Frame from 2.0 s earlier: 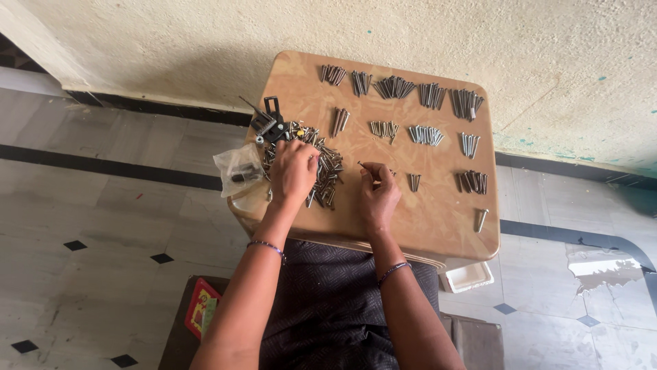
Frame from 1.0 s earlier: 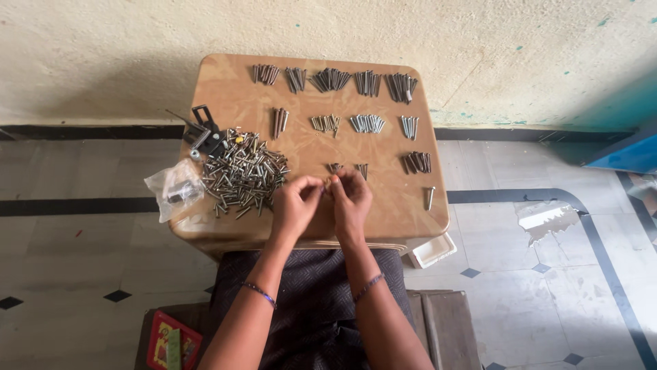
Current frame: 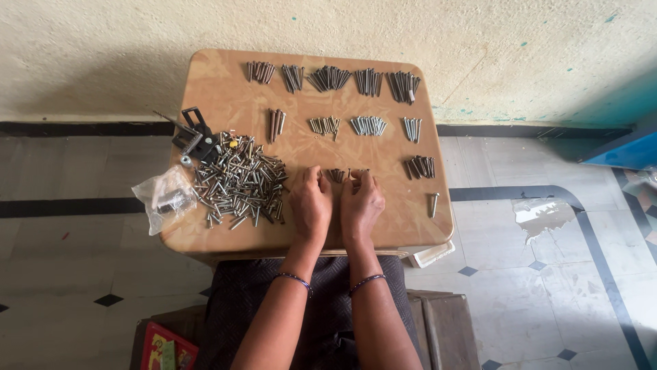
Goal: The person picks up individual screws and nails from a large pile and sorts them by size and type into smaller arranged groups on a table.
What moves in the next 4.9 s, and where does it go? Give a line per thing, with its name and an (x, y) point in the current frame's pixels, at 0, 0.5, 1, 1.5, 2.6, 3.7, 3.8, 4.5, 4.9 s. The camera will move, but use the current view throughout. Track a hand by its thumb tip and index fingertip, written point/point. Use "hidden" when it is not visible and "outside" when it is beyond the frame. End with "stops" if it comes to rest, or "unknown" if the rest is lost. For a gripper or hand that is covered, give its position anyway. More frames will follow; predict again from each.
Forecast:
left hand: (323, 177)/(319, 169) (322, 181)/(322, 167) (328, 182)/(323, 166) (326, 181)/(323, 165) (329, 188)/(327, 154) stops
right hand: (351, 181)/(355, 175) (354, 180)/(353, 174) (347, 182)/(353, 185) (348, 182)/(352, 186) (353, 188)/(351, 174) (343, 189)/(350, 168) (344, 189)/(349, 170) (348, 190)/(344, 174) (346, 190)/(341, 175)

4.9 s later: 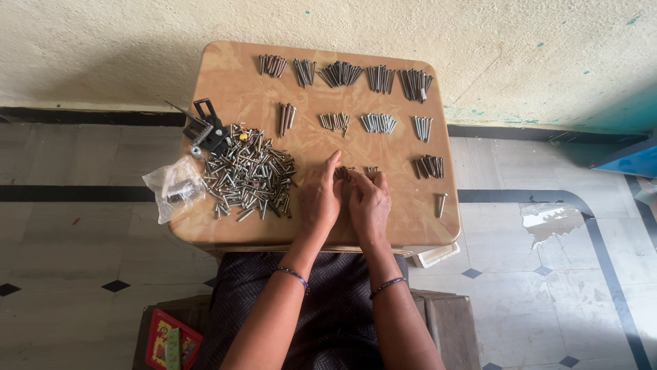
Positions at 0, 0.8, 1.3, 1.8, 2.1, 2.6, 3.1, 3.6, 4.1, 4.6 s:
left hand: (340, 181)/(337, 150) (335, 180)/(331, 152) (333, 193)/(327, 163) (337, 199)/(330, 173) (338, 199)/(329, 173) (336, 203)/(330, 182) (215, 180)/(216, 171) (223, 182)/(223, 172) (244, 133)/(244, 130) (249, 131)/(248, 138)
right hand: (355, 185)/(351, 170) (359, 185)/(355, 174) (391, 185)/(397, 174) (371, 171)/(387, 156) (379, 171)/(393, 158) (381, 169)/(397, 157) (361, 168)/(362, 161) (282, 182)/(268, 165) (287, 181)/(275, 171) (290, 183)/(280, 175)

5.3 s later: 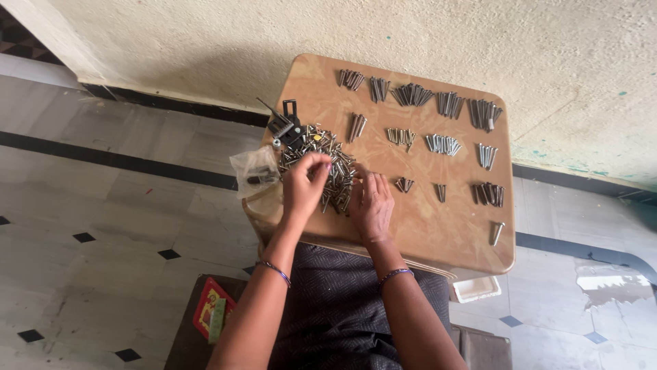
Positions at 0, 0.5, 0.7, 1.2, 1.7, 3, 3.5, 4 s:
long dark screw: (333, 166) (334, 180) (333, 181) (334, 182) (337, 183) (338, 183) hidden hidden
left hand: (327, 165)/(328, 161) (330, 184)/(329, 167) (330, 186)/(329, 165) (328, 183)/(325, 163) (330, 185)/(328, 165) (328, 177)/(326, 170) stops
right hand: (358, 179)/(356, 164) (344, 185)/(344, 175) (343, 185)/(344, 179) (342, 186)/(344, 180) (343, 187)/(344, 181) (344, 185)/(345, 179) (348, 183)/(347, 174) (339, 187)/(341, 181)

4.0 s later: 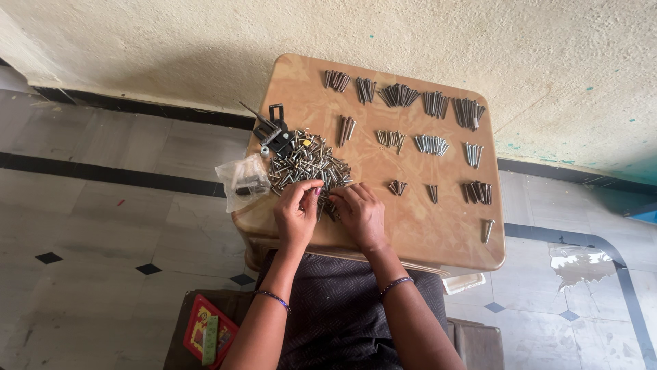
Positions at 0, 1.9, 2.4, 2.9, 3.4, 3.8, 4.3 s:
long dark screw: hidden hidden hidden (397, 104) (426, 105) (424, 109) (421, 100)
left hand: (319, 187)/(318, 182) (330, 204)/(325, 201) (332, 206)/(328, 195) (334, 207)/(332, 194) (334, 210)/(333, 198) (332, 209)/(331, 197) (303, 201)/(299, 189)

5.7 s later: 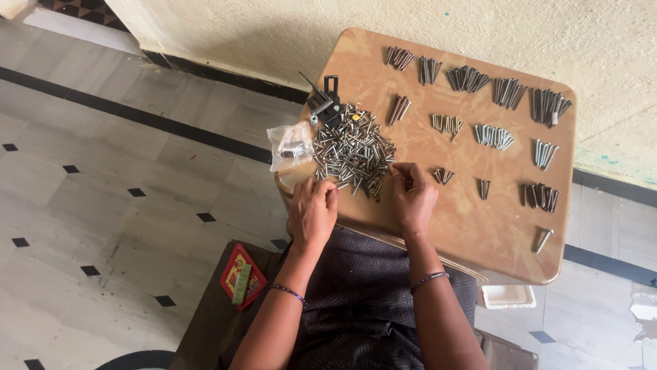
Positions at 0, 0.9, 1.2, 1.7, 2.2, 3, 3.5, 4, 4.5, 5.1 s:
left hand: (335, 192)/(331, 190) (317, 178)/(312, 167) (328, 181)/(324, 159) (333, 181)/(328, 160) (343, 157)/(335, 140) (344, 187)/(339, 184) (335, 178)/(333, 178) (334, 168)/(338, 161) (339, 154)/(338, 149) (356, 156)/(359, 149)

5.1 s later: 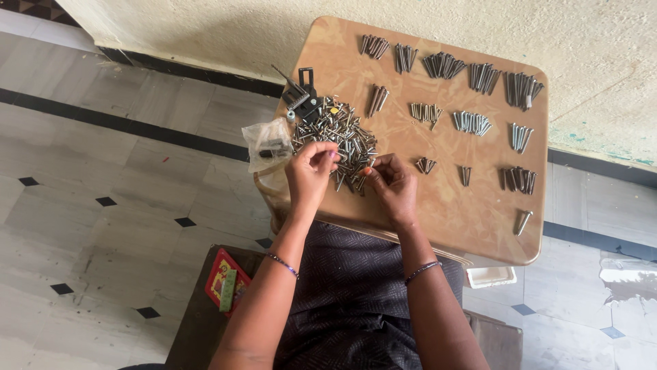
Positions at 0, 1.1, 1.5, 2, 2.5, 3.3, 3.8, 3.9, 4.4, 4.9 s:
small silver screw: (373, 162) (370, 162) (370, 163) (369, 160) (402, 153) (507, 126) (495, 134) (495, 134) (487, 125) (487, 125)
left hand: (331, 151)/(334, 144) (362, 261)/(359, 253) (360, 281)/(356, 273) (363, 275)/(359, 267) (425, 272)/(420, 263) (424, 179)/(421, 180) (426, 180)/(423, 180) (426, 179)/(423, 180) (391, 170)/(395, 168) (313, 153)/(315, 148)
right hand: (367, 170)/(372, 166) (368, 168)/(372, 164) (368, 168)/(372, 165) (369, 166)/(369, 160) (398, 162)/(398, 158) (506, 132)/(503, 139) (495, 139)/(495, 146) (494, 139)/(493, 147) (413, 147)/(410, 145) (379, 166)/(371, 154)

